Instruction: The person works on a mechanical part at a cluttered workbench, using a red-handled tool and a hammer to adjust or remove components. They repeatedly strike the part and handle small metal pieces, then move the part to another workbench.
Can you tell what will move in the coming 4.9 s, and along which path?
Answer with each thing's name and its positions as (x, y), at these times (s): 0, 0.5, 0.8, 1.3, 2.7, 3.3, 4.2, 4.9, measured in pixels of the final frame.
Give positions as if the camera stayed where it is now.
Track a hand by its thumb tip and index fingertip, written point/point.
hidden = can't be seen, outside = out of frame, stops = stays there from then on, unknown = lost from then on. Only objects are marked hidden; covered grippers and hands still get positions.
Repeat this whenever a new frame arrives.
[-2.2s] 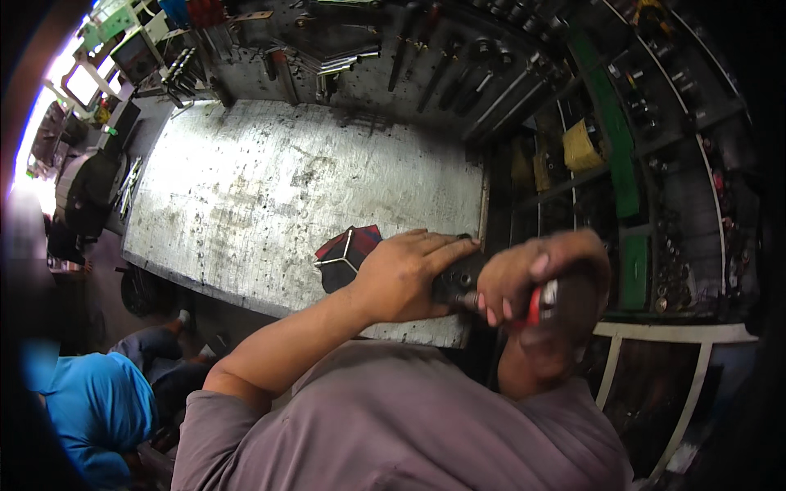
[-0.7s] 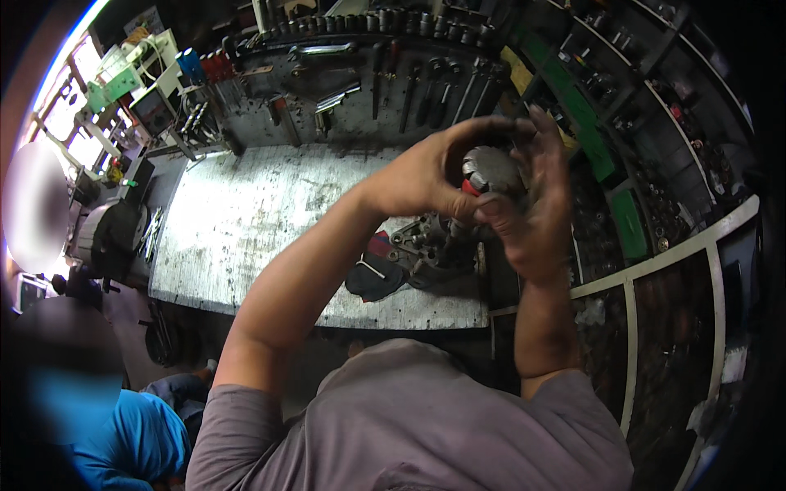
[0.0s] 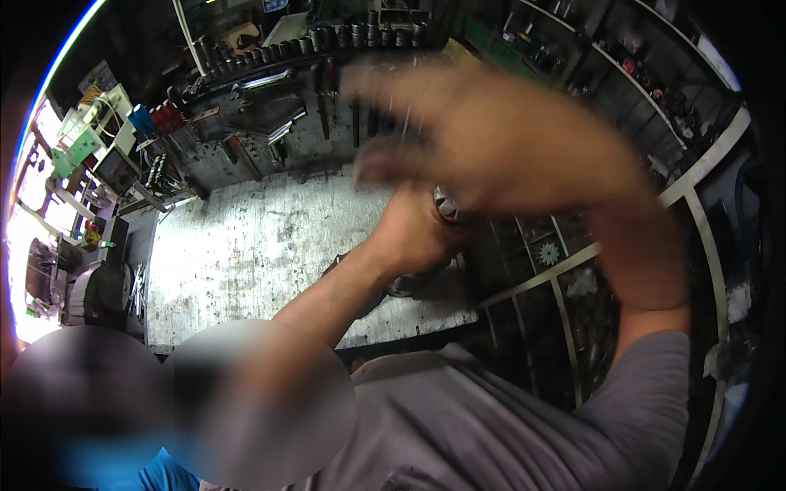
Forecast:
red-handled screwdriver with metal cap: (447, 206) (437, 202) (430, 200) (457, 142) (280, 490) (257, 481) (225, 472) (235, 471)
left hand: (479, 229)/(476, 205) (469, 214)/(469, 174) (442, 237)/(428, 196) (334, 328)/(315, 315) (266, 484)/(274, 480) (252, 481)/(260, 477) (222, 470)/(228, 472) (226, 467)/(233, 463)
right hand: (358, 219)/(363, 119) (369, 199)/(377, 132) (405, 189)/(420, 148) (465, 150)/(430, 163) (195, 414)/(199, 405) (168, 363)/(169, 361) (170, 362)/(170, 361) (176, 391)/(176, 382)

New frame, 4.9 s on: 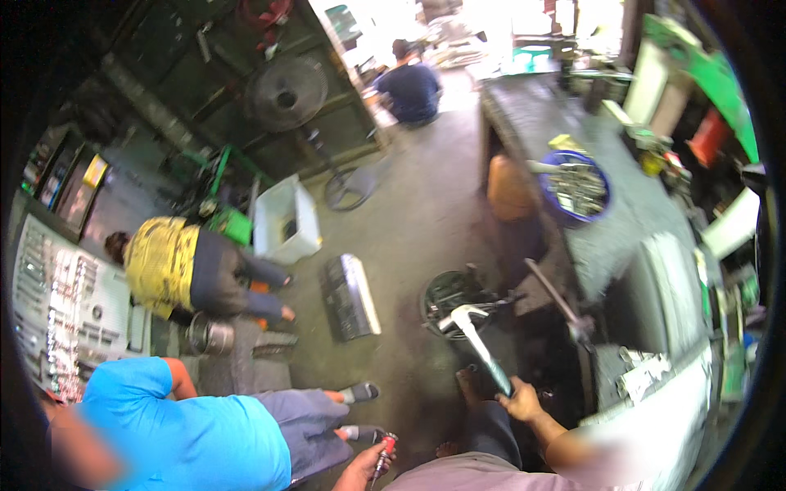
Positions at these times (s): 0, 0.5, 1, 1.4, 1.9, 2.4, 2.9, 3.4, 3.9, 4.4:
red-handled screwdriver with metal cap: (384, 454) (427, 442) hidden hidden hidden hidden hidden hidden hidden hidden
claw hammer: (479, 346) outside hidden hidden hidden hidden hidden hidden hidden hidden
left hand: (385, 439)/(394, 449) (426, 424)/(443, 442) unknown
right hand: (495, 397)/(505, 386) outside outside unknown

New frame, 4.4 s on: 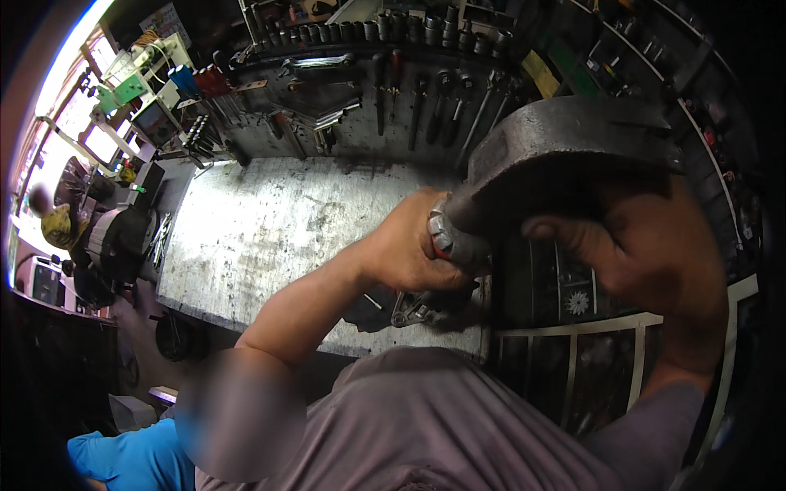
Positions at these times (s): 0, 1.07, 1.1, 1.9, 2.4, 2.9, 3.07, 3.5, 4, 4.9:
red-handled screwdriver with metal cap: (442, 239) (433, 212) (427, 211) (424, 207) (397, 176) (427, 197) (425, 201) (427, 210) (454, 207) (480, 186)
claw hammer: (565, 157) (585, 152) (586, 151) (506, 299) (512, 328) (521, 324) (524, 323) (531, 320) (639, 148) (611, 125)
left hand: (465, 274)/(480, 236) (471, 228)/(454, 218) (468, 225)/(452, 214) (440, 244)/(434, 212) (440, 234)/(440, 229) (459, 247)/(459, 244) (457, 249)/(456, 246) (453, 252)/(456, 247) (461, 249)/(462, 239) (514, 217)/(512, 201)
right hand: (536, 228)/(535, 175) (569, 214)/(563, 175) (563, 204)/(556, 179) (501, 307)/(503, 300) (501, 331)/(507, 321) (511, 328)/(516, 319) (515, 327)/(520, 318) (522, 324)/(527, 312) (612, 203)/(611, 168) (588, 171)/(590, 134)

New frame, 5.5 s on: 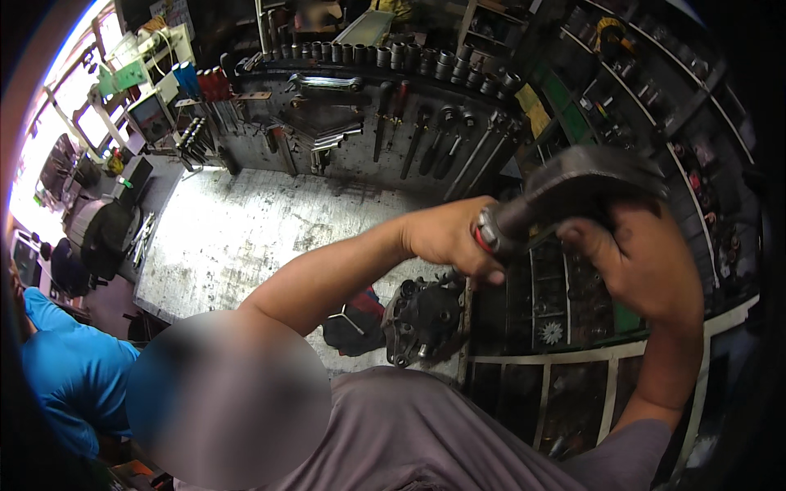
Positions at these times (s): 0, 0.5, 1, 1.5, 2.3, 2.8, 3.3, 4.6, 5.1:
red-handled screwdriver with metal cap: (486, 232) (516, 261) (501, 257) (481, 233) (439, 225) (334, 221) (413, 237) (459, 282) (498, 295)
claw hammer: (583, 190) (605, 208) (586, 222) (618, 221) (485, 279) (475, 329) (484, 338) (479, 333) (623, 323)
left hand: (491, 291)/(507, 258) (511, 297)/(523, 274) (504, 295)/(517, 266) (508, 270)/(499, 247) (467, 240)/(454, 225) (326, 228)/(358, 209) (382, 256)/(431, 235) (481, 307)/(456, 250) (512, 341)/(506, 315)
right hand: (561, 232)/(562, 199) (589, 245)/(594, 219) (571, 269)/(574, 230) (608, 263)/(600, 231) (476, 284)/(476, 279) (468, 336)/(469, 327) (476, 344)/(478, 338) (473, 339)/(471, 331) (601, 341)/(602, 316)

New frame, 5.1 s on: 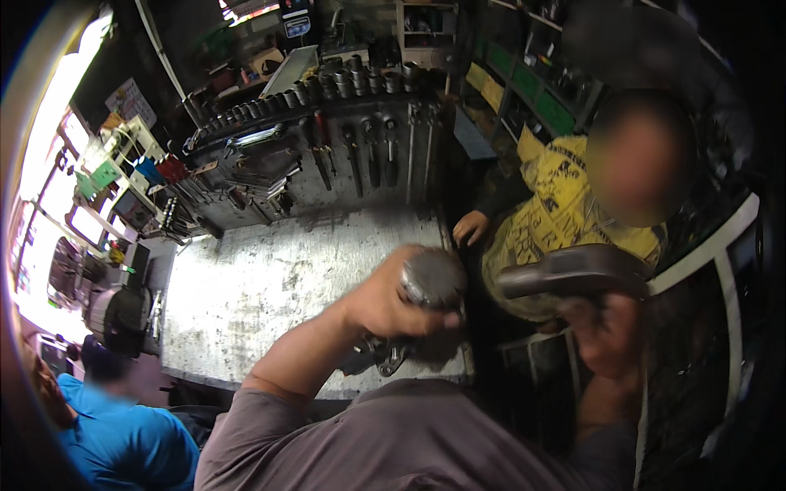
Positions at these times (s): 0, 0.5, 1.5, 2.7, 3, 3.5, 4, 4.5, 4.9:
red-handled screwdriver with metal cap: (427, 285) (468, 313) (420, 285) (372, 300) (395, 320) (418, 285) (378, 329) (424, 306) (423, 302)
claw hammer: (583, 276) (505, 256) (547, 211) (422, 271) (410, 238) (405, 243) (399, 248) stops
dark metal pump housing: (393, 346) (393, 346) (393, 346) (393, 346) (393, 346) (398, 333) (404, 320) (388, 336) (388, 336)
left hand: (453, 328)/(447, 302) (474, 341)/(483, 302) (452, 318)/(448, 296) (424, 286)/(407, 295) (441, 307)/(429, 308) (422, 342)/(413, 290) (415, 342)/(407, 296) (416, 345)/(423, 283) (429, 333)/(429, 292)
right hand: (557, 305)/(557, 275) (520, 304)/(527, 262) (521, 293)/(515, 242) (427, 288)/(426, 262) (409, 251)/(412, 234) (378, 324)/(398, 248) (407, 358)/(413, 243) (436, 343)/(405, 293) (429, 333)/(396, 271)

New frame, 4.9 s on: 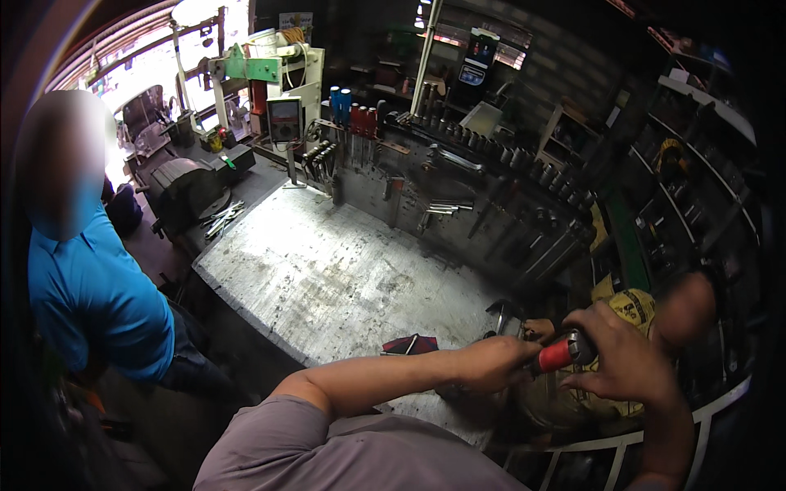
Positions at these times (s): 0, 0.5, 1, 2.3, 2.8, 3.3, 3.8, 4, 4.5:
red-handled screwdriver with metal cap: (553, 356) (553, 355) (544, 345) (540, 334) (542, 347) (546, 335) (527, 354) (526, 327) (534, 347)
left hand: (528, 383)/(542, 354) (529, 376)/(543, 340) (522, 374)/(535, 343) (516, 375)/(530, 342) (517, 373)/(531, 341) (514, 378)/(529, 346) (510, 374)/(532, 350) (506, 372)/(525, 350) (513, 367)/(520, 355)
right hand: (565, 373)/(566, 325) (559, 361)/(573, 327) (556, 362)/(566, 320) (560, 356)/(571, 315) (555, 366)/(559, 322) (556, 358)/(567, 328) (546, 369)/(554, 322) (547, 362)/(552, 324) (545, 363)/(552, 314)

